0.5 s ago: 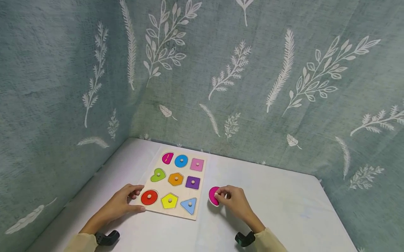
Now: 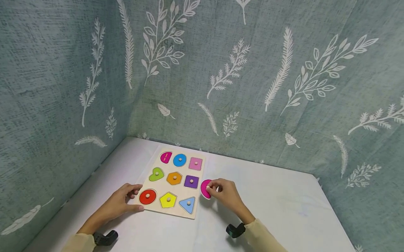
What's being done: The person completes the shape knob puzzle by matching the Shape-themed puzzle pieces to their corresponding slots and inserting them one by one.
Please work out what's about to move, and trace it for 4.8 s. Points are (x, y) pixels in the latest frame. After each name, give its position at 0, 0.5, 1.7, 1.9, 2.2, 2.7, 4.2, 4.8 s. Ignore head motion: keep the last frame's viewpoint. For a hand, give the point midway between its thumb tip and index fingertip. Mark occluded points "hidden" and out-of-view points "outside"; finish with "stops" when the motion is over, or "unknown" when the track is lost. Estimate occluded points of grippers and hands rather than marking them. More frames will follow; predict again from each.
magenta semicircle puzzle piece: (207, 189) (201, 185) (185, 175) (183, 173) (182, 170) (178, 168) (170, 162) (170, 160)
right hand: (203, 189) (197, 185) (181, 175) (179, 173) (177, 170) (173, 167) (166, 161) (165, 160)

